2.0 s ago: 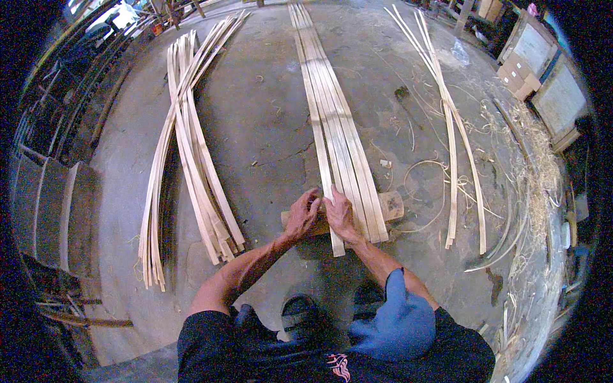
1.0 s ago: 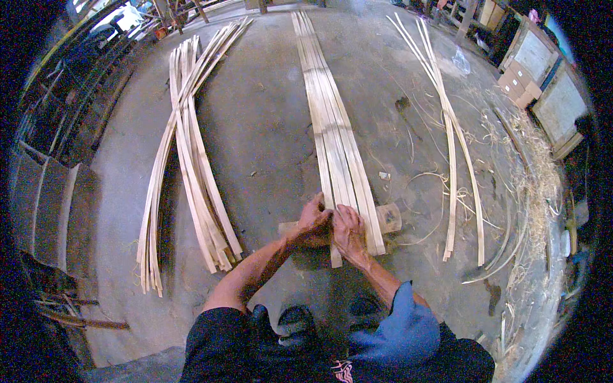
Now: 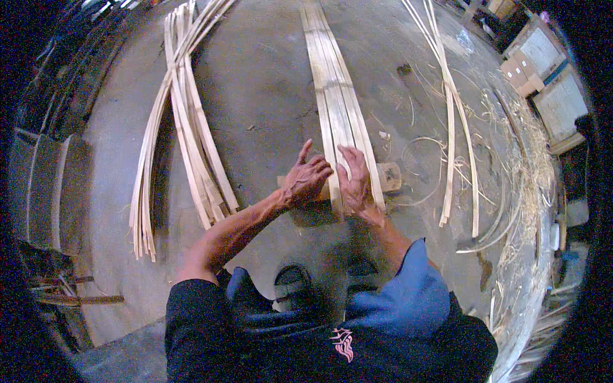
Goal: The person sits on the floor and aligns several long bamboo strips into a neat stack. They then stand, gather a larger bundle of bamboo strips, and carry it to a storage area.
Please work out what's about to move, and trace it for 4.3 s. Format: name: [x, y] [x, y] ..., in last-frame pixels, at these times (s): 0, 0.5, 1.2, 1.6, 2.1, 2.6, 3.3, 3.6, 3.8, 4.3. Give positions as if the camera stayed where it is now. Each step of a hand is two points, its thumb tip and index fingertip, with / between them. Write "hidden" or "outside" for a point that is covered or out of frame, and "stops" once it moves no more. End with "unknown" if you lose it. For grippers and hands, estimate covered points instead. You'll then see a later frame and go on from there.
long pale bamboo strip: [319, 91] [319, 91] [319, 91] [319, 91] [319, 91] [316, 86] [317, 84] [332, 83] [379, 67] [459, 100]
left hand: [324, 178]/[332, 171] [332, 219]/[335, 180] [331, 214]/[335, 180] [337, 193]/[335, 164] [340, 173]/[329, 150] [340, 178]/[331, 155] [325, 160]/[323, 157] [331, 147]/[334, 148] [336, 163]/[331, 159] [327, 168]/[328, 160]
right hand: [337, 166]/[339, 149] [351, 197]/[357, 176] [347, 214]/[344, 188] [347, 215]/[343, 190] [344, 227]/[324, 202] [318, 278]/[294, 267] [302, 249]/[293, 241] [343, 153]/[354, 136] [389, 144]/[394, 136] [476, 202]/[482, 195]

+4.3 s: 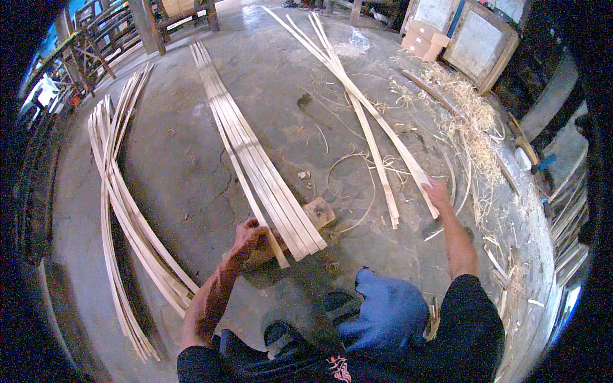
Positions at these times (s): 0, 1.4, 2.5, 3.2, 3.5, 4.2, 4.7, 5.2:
long pale bamboo strip: [232, 155] [365, 125] hidden hidden hidden hidden hidden hidden
long pale bamboo strip: [243, 147] [243, 147] [277, 92] [379, 113] [375, 113] [390, 129] hidden hidden
long pale bamboo strip: [248, 146] [248, 146] [248, 146] [248, 146] [239, 147] [330, 99] [362, 122] hidden
long pale bamboo strip: [252, 146] [252, 146] [252, 146] [252, 146] [252, 146] [252, 146] [249, 146] [322, 99]
left hand: [264, 227]/[263, 220] [277, 226]/[272, 218] [332, 226]/[329, 216] [281, 225]/[280, 219] [281, 224]/[277, 219] [310, 249]/[303, 245] [316, 249]/[315, 244] [339, 248]/[330, 243]
right hand: [423, 186]/[426, 176] [383, 195]/[382, 197] [310, 187]/[311, 181] [434, 185]/[436, 182] [422, 191]/[429, 185] [359, 177]/[361, 169] [381, 188]/[386, 182] [354, 173]/[359, 164]

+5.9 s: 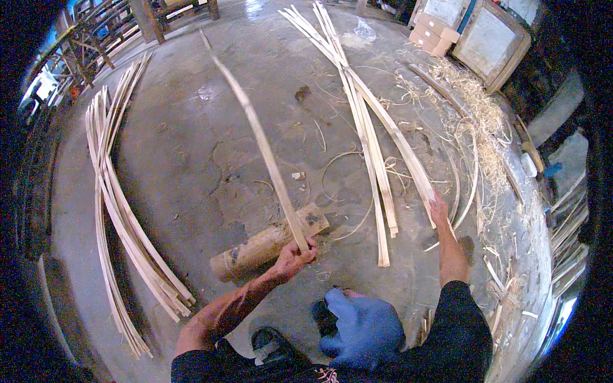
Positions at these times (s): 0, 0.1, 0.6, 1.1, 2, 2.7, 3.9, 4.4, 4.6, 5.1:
long pale bamboo strip: [259, 132] [274, 124] [344, 125] [365, 127] hidden hidden hidden hidden hidden hidden
left hand: [315, 253]/[316, 247] [318, 255]/[318, 248] [342, 258]/[339, 244] [285, 246]/[286, 234] unknown
right hand: [429, 202]/[434, 191] [427, 199]/[434, 188] [345, 194]/[347, 182] [387, 209]/[388, 204] [341, 317]/[337, 307] outside/[452, 382] [480, 378]/[474, 377] [552, 261]/[547, 262] [562, 245]/[556, 247] [558, 234]/[555, 236]

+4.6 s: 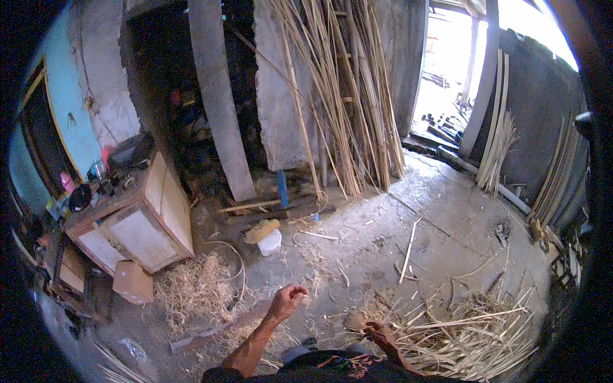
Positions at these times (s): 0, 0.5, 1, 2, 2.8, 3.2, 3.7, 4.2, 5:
large tied bundle of bamboo strips: hidden hidden hidden hidden [386, 99] [386, 99] [389, 98] [411, 87] [415, 86]
left hand: [302, 297]/[305, 294] [332, 275]/[334, 273] [315, 276]/[313, 281] [350, 190]/[344, 197] [403, 147]/[401, 150] [392, 105]/[383, 104] [387, 96]/[381, 97] [413, 97]/[409, 98] [400, 97]/[395, 97]
right hand: [369, 332]/[367, 328] [363, 293]/[363, 293] [392, 256]/[391, 257] [399, 229]/[398, 233] [427, 194]/[427, 196] [434, 180]/[433, 183] [452, 162]/[451, 163] [416, 83]/[410, 81] [415, 89]/[412, 86]

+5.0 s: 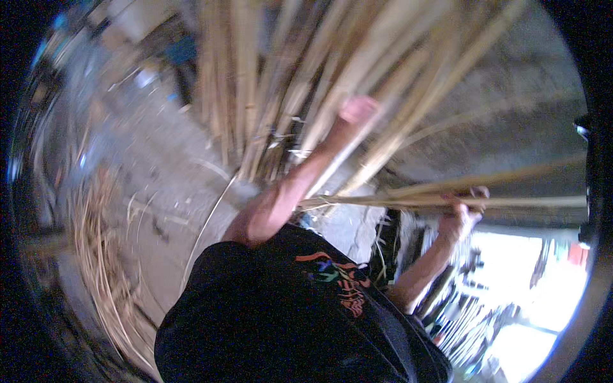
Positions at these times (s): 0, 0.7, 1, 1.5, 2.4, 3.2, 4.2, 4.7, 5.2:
large tied bundle of bamboo strips: [469, 194] [473, 203] [465, 242] [417, 344] [494, 144] [163, 62] [332, 64] [285, 239] [221, 317]
slim tied bundle of bamboo strips: [431, 91] [431, 91] [431, 91] [431, 91] [431, 91] [422, 63] [483, 276] [421, 371] [344, 358]
left hand: [379, 125]/[383, 115] [407, 197]/[415, 203] [403, 236]/[414, 226] [345, 306]/[392, 284] [402, 191]/[409, 180] [306, 184]/[303, 168] [331, 175]/[322, 146] [292, 242]/[299, 196] [196, 292]/[187, 262]
right hand: [457, 199]/[476, 183] [450, 203]/[479, 181] [463, 216]/[468, 195] [441, 326]/[413, 327] [457, 188]/[465, 147] [395, 87]/[402, 84] [399, 294]/[406, 295] [412, 329]/[421, 322] [342, 334]/[364, 320]

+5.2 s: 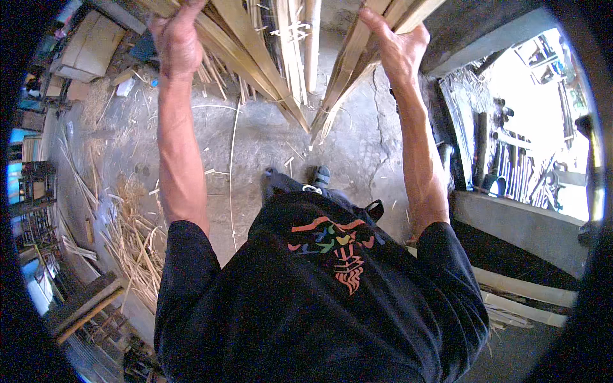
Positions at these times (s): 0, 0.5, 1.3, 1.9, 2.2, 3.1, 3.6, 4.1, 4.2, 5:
large tied bundle of bamboo strips: [222, 24] [222, 33] [151, 88] [119, 184] [134, 161] outside outside outside outside outside
slim tied bundle of bamboo strips: [383, 21] [292, 19] [149, 108] [131, 205] [140, 178] [312, 5] outside outside outside outside
left hand: outside [248, 59]/[238, 37] [182, 86]/[195, 70] [147, 146]/[168, 132] [178, 146]/[178, 131] [271, 56]/[249, 40] [261, 42]/[255, 28] [254, 7]/[249, 1] [254, 4]/outside outside
right hand: [362, 12]/[375, 5] [265, 54]/[284, 35] [211, 125]/[228, 83] [214, 157]/[206, 131] [213, 139]/[213, 123] [275, 57]/[277, 43] [273, 40]/[282, 20] [263, 14]/[275, 0] [263, 11]/[273, 0] [242, 2]/outside

